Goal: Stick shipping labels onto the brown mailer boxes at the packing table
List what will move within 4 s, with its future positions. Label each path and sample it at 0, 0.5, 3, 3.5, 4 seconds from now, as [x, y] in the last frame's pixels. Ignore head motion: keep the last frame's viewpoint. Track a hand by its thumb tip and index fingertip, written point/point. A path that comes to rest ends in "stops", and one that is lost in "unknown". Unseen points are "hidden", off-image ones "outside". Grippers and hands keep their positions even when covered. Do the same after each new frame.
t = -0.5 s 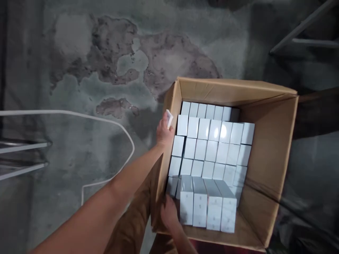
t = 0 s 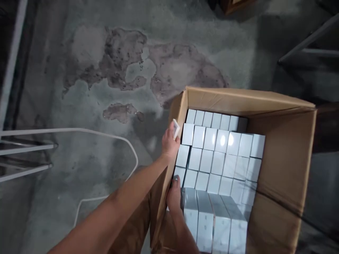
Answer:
small stack of white shipping labels: [175, 129] [176, 131] [172, 124] [162, 138] outside
left hand: [176, 137]/[172, 122] [176, 138]/[173, 124] [173, 133]/[168, 119] [170, 141]/[167, 138] [165, 236]/outside
right hand: [171, 184]/[169, 181] [184, 156]/[181, 151] unknown

